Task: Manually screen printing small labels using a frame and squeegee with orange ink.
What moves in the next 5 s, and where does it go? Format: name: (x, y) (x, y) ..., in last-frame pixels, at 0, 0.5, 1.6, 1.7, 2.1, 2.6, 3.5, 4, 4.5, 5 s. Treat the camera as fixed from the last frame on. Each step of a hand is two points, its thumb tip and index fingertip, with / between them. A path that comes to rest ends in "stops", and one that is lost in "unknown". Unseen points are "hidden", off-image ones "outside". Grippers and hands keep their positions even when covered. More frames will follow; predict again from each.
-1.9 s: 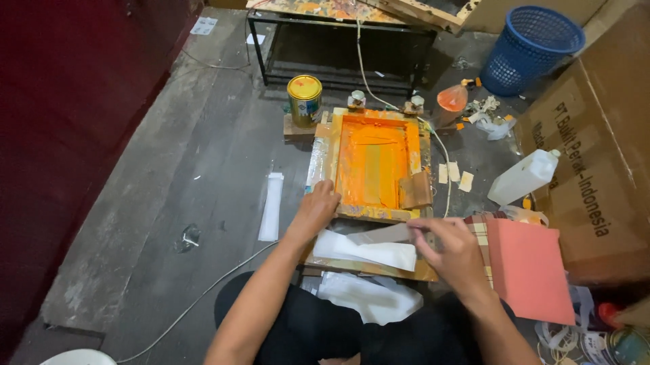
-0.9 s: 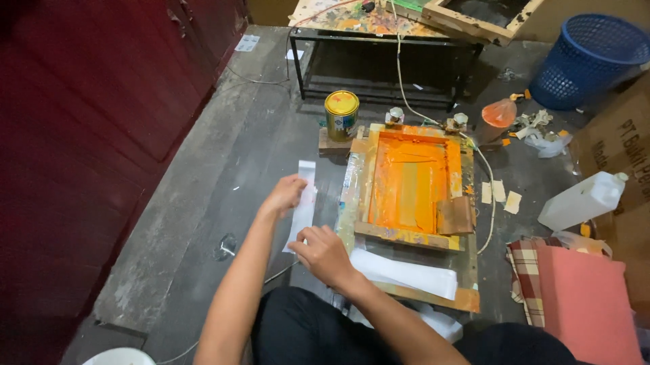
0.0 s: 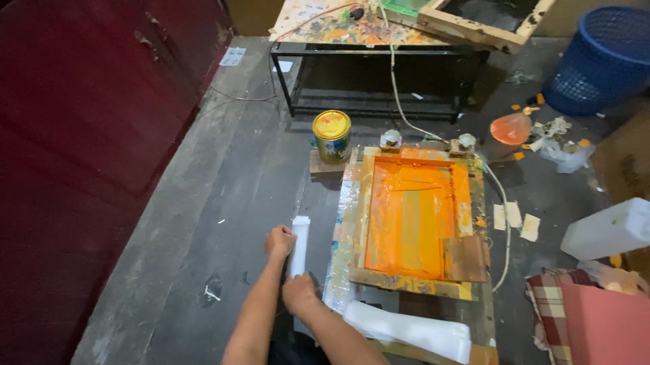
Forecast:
translucent white label strip: (299, 248) (301, 275) stops
translucent white label strip: (408, 330) (408, 330) (412, 331) (412, 331) (425, 346) (440, 315) (501, 321) outside (433, 353) (411, 268)
wooden printing screen with orange ink: (415, 222) (415, 222) (415, 222) (415, 222) (415, 222) (415, 222) (420, 227) (419, 228) (427, 198) (431, 192)
left hand: (292, 238)/(291, 237) (324, 250)/(319, 238) (376, 338)/(378, 310) (376, 338)/(378, 310) (398, 358)/(395, 309) (401, 325)/(404, 320) (378, 306)/(382, 290) (375, 303)/(379, 292) (380, 252)/(383, 235) (383, 241)/(382, 223)
right hand: (293, 296)/(295, 288) (372, 303)/(360, 287) (435, 336)/(437, 329) (435, 334)/(438, 330) (450, 339)/(445, 334) (482, 315)/(497, 287) (508, 329)/(522, 298) outside (441, 359)/(437, 322) (416, 261)/(418, 235)

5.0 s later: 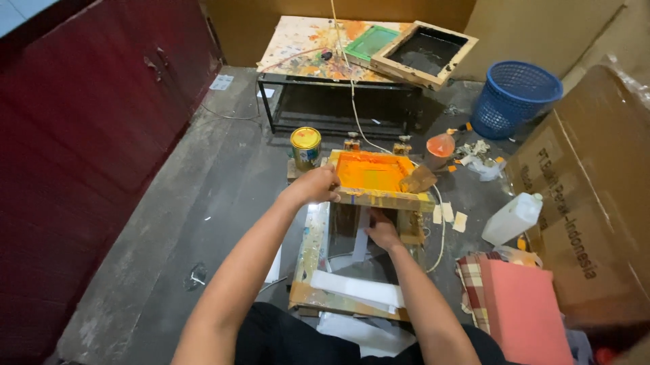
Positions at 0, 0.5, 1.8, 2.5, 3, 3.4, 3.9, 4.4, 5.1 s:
wooden printing screen with orange ink: (376, 177) (376, 175) (368, 196) (367, 207) stops
wooden squeegee: (418, 180) (418, 180) (418, 180) (405, 218) (403, 217) (389, 198) (371, 146) (373, 138) (375, 217)
left hand: (336, 201)/(336, 190) (337, 198)/(338, 185) (329, 229)/(329, 227) (332, 255)/(332, 246) (344, 249)/(336, 237) (361, 229)/(365, 202) (365, 186)/(361, 185) (363, 181)/(363, 180) (363, 235)/(362, 233)
right hand: (364, 227)/(367, 211) (368, 213)/(368, 213) (380, 272)/(378, 265) (410, 241)/(417, 237) (402, 233)/(415, 234) (389, 229)/(392, 220) (370, 187)/(367, 187) (371, 179)/(367, 180) (375, 234)/(368, 233)

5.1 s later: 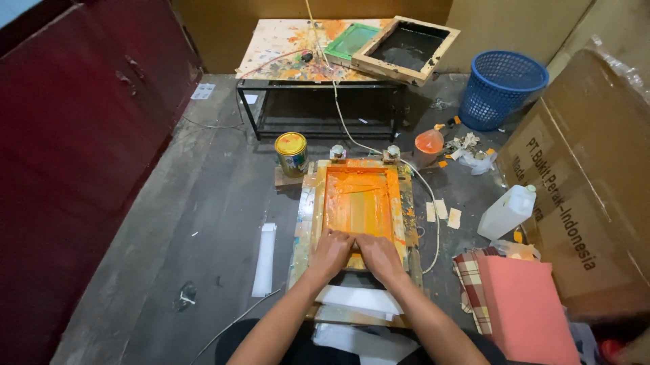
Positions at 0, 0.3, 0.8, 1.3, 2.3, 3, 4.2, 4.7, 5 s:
wooden squeegee: (354, 241) (356, 255) (354, 207) (353, 181) (363, 267) (359, 209) (359, 246) (364, 271) (361, 231)
left hand: (352, 246)/(351, 244) (354, 259)/(350, 261) (349, 214)/(354, 207) (349, 185)/(353, 179) (358, 269)/(359, 265) (347, 220)/(356, 203) (350, 253)/(353, 246) (355, 275)/(357, 272) (347, 248)/(358, 229)
right hand: (363, 245)/(356, 245) (365, 260)/(357, 260) (365, 213)/(355, 206) (358, 185)/(348, 180) (363, 269)/(359, 264) (362, 213)/(355, 204) (363, 250)/(359, 242) (367, 273)/(362, 266) (368, 237)/(362, 229)

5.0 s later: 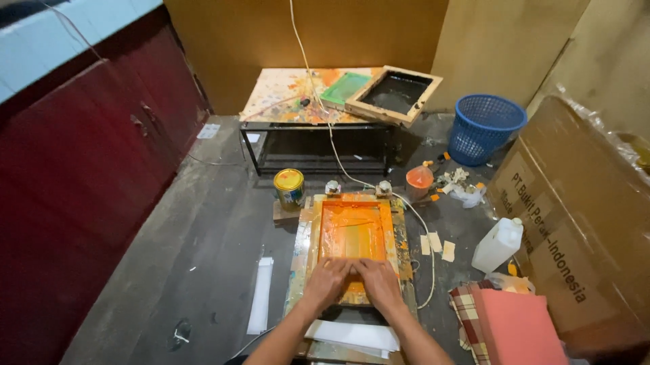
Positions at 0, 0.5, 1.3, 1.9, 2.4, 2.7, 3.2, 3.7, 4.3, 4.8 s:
wooden squeegee: (352, 268) (349, 226) (352, 292) (352, 301) (349, 237) (348, 228) (352, 281) (356, 318) (355, 260) (351, 235)
left hand: (341, 283)/(350, 265) (346, 230)/(348, 224) (346, 293)/(344, 292) (346, 303)/(344, 302) (341, 241)/(344, 234) (343, 233)/(344, 228) (341, 288)/(345, 282) (348, 318)/(346, 322) (345, 276)/(349, 255) (345, 238)/(345, 233)
right hand: (359, 273)/(353, 265) (355, 223)/(346, 217) (356, 295)/(352, 290) (355, 304)/(352, 295) (353, 238)/(349, 231) (356, 229)/(346, 223) (357, 286)/(351, 277) (359, 326)/(356, 321) (361, 266)/(356, 253) (354, 236)/(351, 230)

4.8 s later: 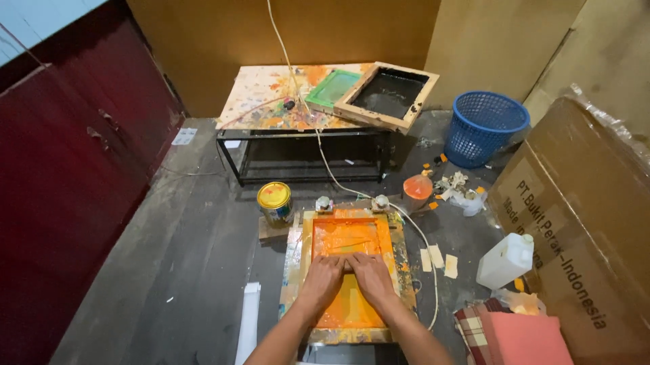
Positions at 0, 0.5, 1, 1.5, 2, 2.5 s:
wooden squeegee: (347, 265) (352, 322) outside (361, 304) (346, 261) (352, 310)
left hand: (340, 268)/(341, 262) (346, 329)/(342, 329) outside (350, 316)/(354, 307) (340, 267)/(343, 258) (345, 315)/(346, 311)
right hand: (351, 266)/(347, 259) (356, 327)/(355, 323) outside/(363, 360) (366, 311)/(362, 304) (353, 262)/(344, 259) (355, 315)/(351, 309)

